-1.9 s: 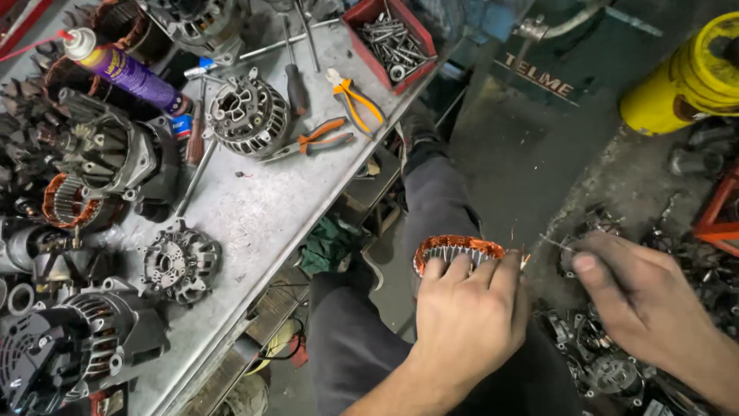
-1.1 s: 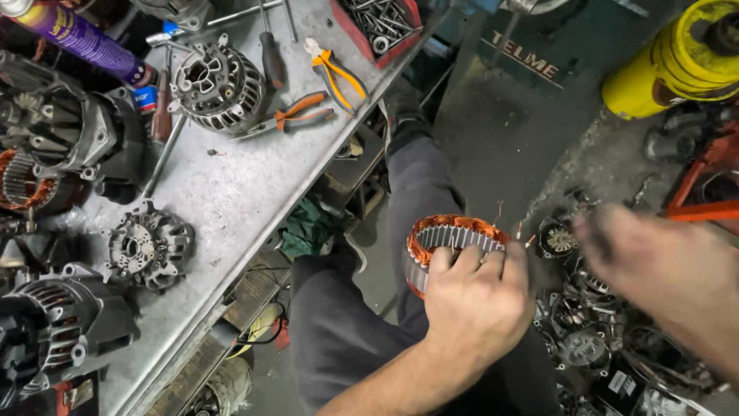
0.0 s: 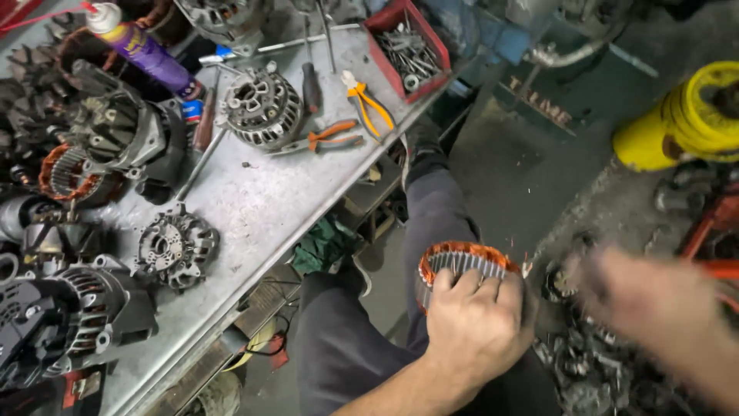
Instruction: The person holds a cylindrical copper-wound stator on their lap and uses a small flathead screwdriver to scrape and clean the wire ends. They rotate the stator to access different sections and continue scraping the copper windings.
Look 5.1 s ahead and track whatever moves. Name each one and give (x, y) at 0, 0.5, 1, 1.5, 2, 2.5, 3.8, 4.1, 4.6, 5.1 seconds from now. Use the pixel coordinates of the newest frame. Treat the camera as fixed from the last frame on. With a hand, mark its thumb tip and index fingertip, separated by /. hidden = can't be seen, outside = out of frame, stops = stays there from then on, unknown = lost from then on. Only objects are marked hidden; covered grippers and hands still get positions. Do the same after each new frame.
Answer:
copper-wound stator ring: (468, 277) (471, 272) (468, 281) (453, 278) (441, 279) (437, 276) (472, 280) stops
small yellow-handled scraping tool: (589, 273) (525, 269) (526, 233) (499, 234) (478, 238) (466, 191) (533, 281) (565, 294) (560, 274) (532, 245)
left hand: (531, 298)/(510, 298) (500, 278)/(488, 271) (476, 265)/(472, 255) (449, 257)/(448, 250) (430, 252)/(428, 247) (420, 248)/(420, 245) (453, 235)/(454, 227) (448, 233)/(451, 239) (458, 239)/(460, 230) (459, 241)/(460, 231)
right hand: (576, 271)/(614, 281) (515, 269)/(551, 272) (516, 230)/(560, 235) (494, 232)/(537, 236) (479, 246)/(504, 231) (464, 196)/(504, 196) (505, 280)/(513, 271) (537, 287)/(543, 284) (517, 281)/(519, 262) (504, 274)/(494, 244)

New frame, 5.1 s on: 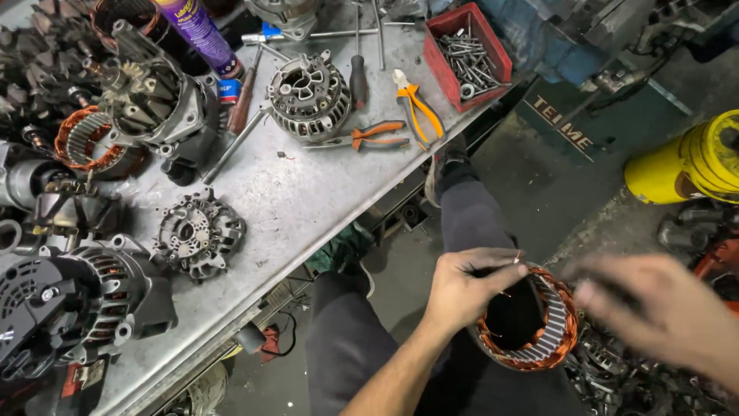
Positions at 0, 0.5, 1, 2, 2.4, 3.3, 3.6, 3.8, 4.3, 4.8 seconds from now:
copper-wound stator ring: (525, 317) (524, 321) (522, 324) (520, 319) (498, 311) (524, 348) (523, 351) (524, 350) (536, 357) (545, 363)
small yellow-handled scraping tool: (606, 288) (548, 265) (554, 233) (536, 240) (565, 252) (589, 261) (583, 282) (580, 281) (584, 267) (568, 301)
left hand: (520, 271)/(517, 258) (515, 272)/(516, 261) (512, 276)/(509, 264) (506, 271)/(507, 259) (453, 267)/(468, 259) (524, 306)/(524, 280) (537, 302)/(537, 272) (543, 302)/(546, 285) (549, 303)/(545, 286) (561, 313)/(556, 297)
right hand: (571, 313)/(559, 279) (544, 273)/(568, 260) (552, 240)/(581, 242) (537, 264)/(564, 252) (559, 264)/(576, 252) (603, 270)/(588, 268) (596, 299)/(579, 273) (583, 295)/(593, 292) (589, 287)/(621, 290) (592, 286)/(642, 293)

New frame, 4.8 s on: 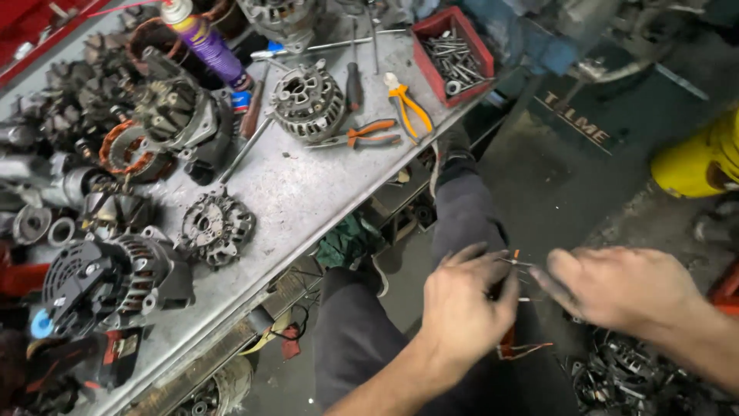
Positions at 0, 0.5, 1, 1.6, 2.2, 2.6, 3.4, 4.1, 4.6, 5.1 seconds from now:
copper-wound stator ring: (499, 318) (495, 323) (475, 298) (479, 296) (478, 294) (482, 295) (487, 303) (489, 299) (479, 304) (488, 328)
small yellow-handled scraping tool: (533, 269) (552, 259) (554, 240) (555, 238) (558, 238) (556, 280) (568, 284) (553, 274) (587, 264) (568, 270)
left hand: (511, 272)/(510, 259) (514, 278)/(507, 265) (518, 285)/(510, 267) (523, 291)/(510, 269) (525, 299)/(511, 277) (530, 295)/(512, 275) (542, 326)/(523, 280) (536, 314)/(518, 278) (540, 318)/(524, 282) (516, 293)/(510, 280)
right hand: (554, 253)/(599, 256) (551, 272)/(582, 261) (556, 257)/(595, 261) (569, 273)/(585, 264) (565, 264)/(600, 261) (555, 286)/(579, 274) (572, 280)/(606, 276) (570, 285)/(605, 285) (577, 292)/(611, 279) (563, 263)/(598, 261)

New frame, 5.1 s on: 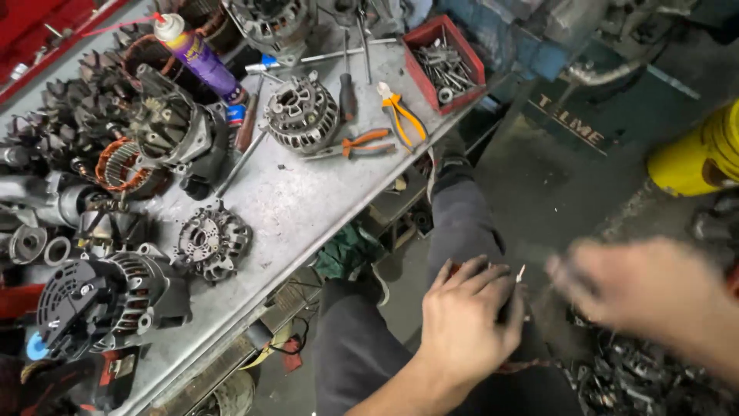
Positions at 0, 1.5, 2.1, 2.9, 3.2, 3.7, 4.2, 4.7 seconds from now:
copper-wound stator ring: (491, 329) (447, 298) (446, 302) (449, 309) (449, 307) (453, 311) stops
small yellow-handled scraping tool: (572, 268) (487, 214) (480, 225) (475, 252) (468, 253) (479, 225) (488, 260) (485, 262)
left hand: (518, 293)/(511, 281) (432, 257)/(436, 245) (432, 260)/(435, 247) (439, 266)/(444, 253) (433, 265)/(436, 253) (439, 274)/(440, 260) (439, 272)/(442, 260) (447, 270)/(448, 256)
right hand: (566, 262)/(602, 259) (480, 222)/(510, 217) (472, 246)/(496, 238) (463, 242)/(504, 245) (459, 267)/(496, 257) (488, 246)/(526, 244) (490, 247)/(528, 241) (488, 267)/(511, 251)

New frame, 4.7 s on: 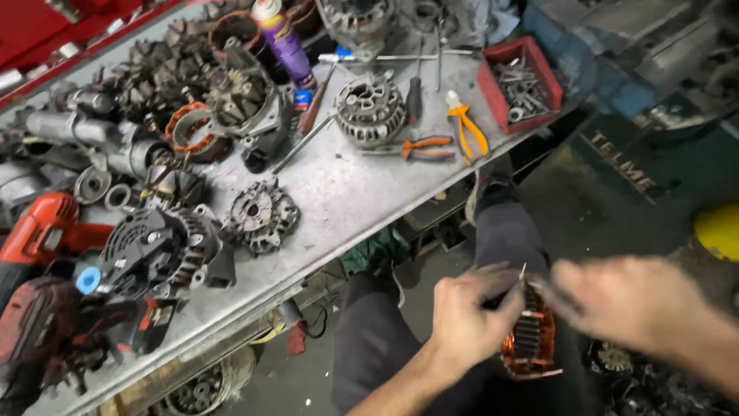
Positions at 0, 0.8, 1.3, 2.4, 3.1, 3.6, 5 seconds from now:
copper-wound stator ring: (522, 330) (525, 335) (508, 328) (531, 311) (534, 325) (533, 325) (510, 322)
small yellow-handled scraping tool: (548, 287) (569, 257) (557, 258) (628, 318) (572, 250) (564, 241) (596, 348)
left hand: (518, 287)/(521, 273) (522, 290)/(522, 278) (504, 284)/(513, 269) (521, 254)/(528, 253) (529, 276)/(532, 263) (526, 278)/(529, 267) (463, 299)/(472, 260)
right hand: (551, 293)/(578, 281) (568, 265)/(606, 262) (563, 271)/(572, 271) (626, 334)/(620, 349) (567, 266)/(592, 257) (557, 260)/(584, 247) (572, 355)/(572, 347)

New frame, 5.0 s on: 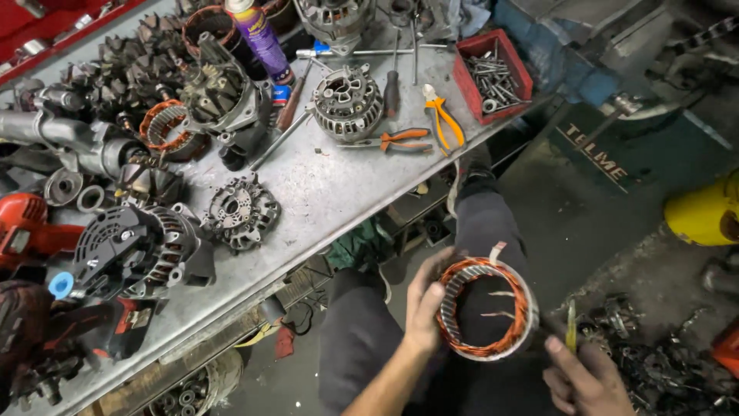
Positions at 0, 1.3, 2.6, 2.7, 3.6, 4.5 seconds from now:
copper-wound stator ring: (486, 309) (519, 271) (521, 280) (524, 281) (528, 282) (532, 282)
small yellow-handled scraping tool: (572, 333) (622, 276) (615, 265) (610, 272) (610, 254) (595, 268)
left hand: (440, 286)/(450, 249) (570, 293)/(558, 258) (576, 267)/(570, 260) (580, 266)/(575, 258) (582, 265)/(577, 259) (587, 268)/(579, 259)
right hand: (549, 340)/(550, 334) (584, 274)/(573, 260) (622, 255)/(642, 276) (599, 279)/(622, 290) (601, 271)/(627, 290) (581, 276)/(586, 265)

